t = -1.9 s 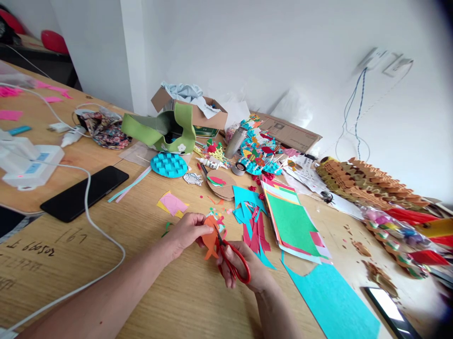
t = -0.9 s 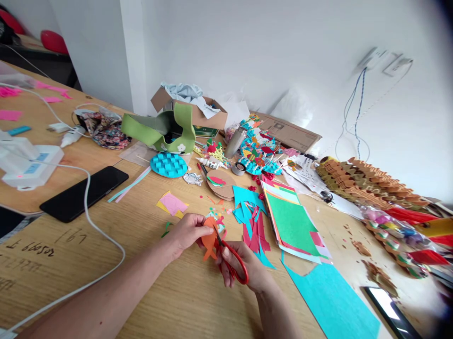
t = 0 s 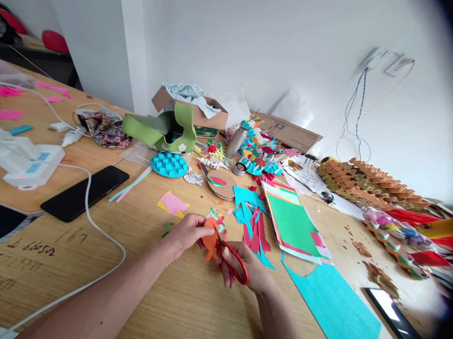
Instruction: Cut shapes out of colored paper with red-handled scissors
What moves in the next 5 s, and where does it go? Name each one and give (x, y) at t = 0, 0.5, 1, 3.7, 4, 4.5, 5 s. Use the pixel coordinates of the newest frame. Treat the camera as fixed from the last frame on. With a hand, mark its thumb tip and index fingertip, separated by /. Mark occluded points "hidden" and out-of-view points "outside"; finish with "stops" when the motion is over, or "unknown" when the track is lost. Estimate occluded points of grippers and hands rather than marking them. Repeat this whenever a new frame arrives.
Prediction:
red-handled scissors: (227, 254) (228, 253) (238, 245) (248, 184) (246, 180) (238, 184) (236, 185)
orange paper fish cutout: (210, 240) (210, 240) (219, 228) (232, 169) (229, 169) (223, 172) (221, 174)
left hand: (217, 231)/(216, 235) (218, 230)/(216, 234) (207, 199)/(212, 222) (232, 149)/(231, 163) (240, 159)/(236, 163) (230, 159)/(222, 166) (229, 162)/(223, 170)
right hand: (222, 247)/(218, 264) (220, 248)/(219, 263) (235, 237)/(226, 257) (248, 178)/(234, 200) (247, 175)/(232, 196) (235, 177)/(223, 196) (234, 177)/(221, 197)

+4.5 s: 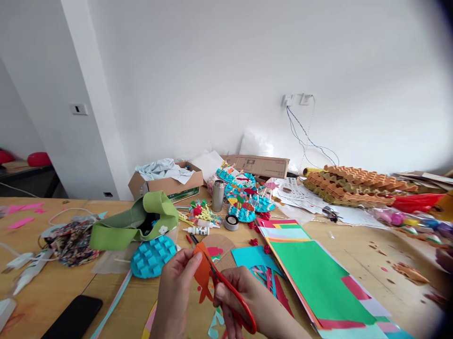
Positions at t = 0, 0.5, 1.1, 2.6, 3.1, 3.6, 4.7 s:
left hand: (205, 252)/(202, 258) (206, 253)/(205, 261) (207, 253)/(204, 265) stops

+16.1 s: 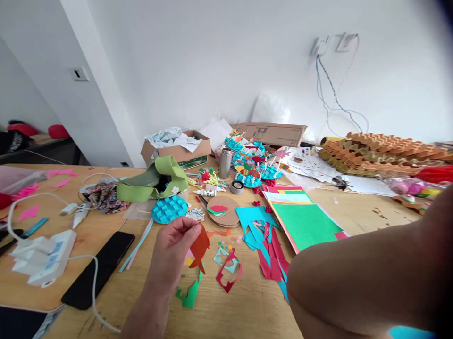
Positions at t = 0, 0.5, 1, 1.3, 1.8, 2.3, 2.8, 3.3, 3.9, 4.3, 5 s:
red-handled scissors: hidden hidden (350, 196) (239, 225) (238, 225) (261, 206) (245, 215) (240, 216) (231, 223) (236, 217) (217, 231)
orange paper fish cutout: (200, 247) (203, 245) (215, 237) (213, 235) (219, 238) (221, 204) (210, 212) (213, 217) (193, 208) (206, 211) (189, 202)
left hand: (204, 226)/(198, 229) (209, 224)/(205, 229) (217, 216)/(213, 222) (216, 218)/(216, 223) (224, 229)/(222, 234) (199, 204)/(203, 200) (219, 211)/(217, 208) (222, 217)/(222, 216) (201, 208)/(199, 207) (213, 215)/(214, 214) (200, 206)/(197, 206)

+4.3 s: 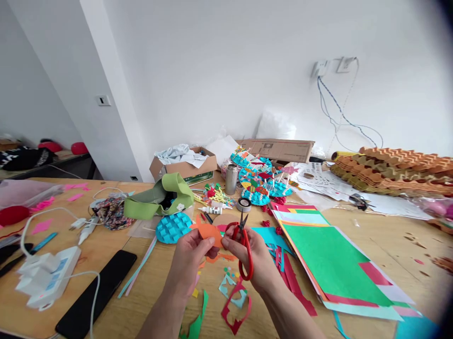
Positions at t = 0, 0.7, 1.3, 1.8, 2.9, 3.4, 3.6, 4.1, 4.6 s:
red-handled scissors: (241, 242) (222, 257) (221, 256) stops
orange paper fish cutout: (210, 234) (193, 223) (196, 225) stops
left hand: (217, 238)/(219, 237) (204, 228)/(201, 226) (209, 229)/(206, 228) stops
right hand: (221, 238)/(227, 237) (209, 247)/(211, 271) (207, 246)/(213, 272) (207, 246)/(211, 269) stops

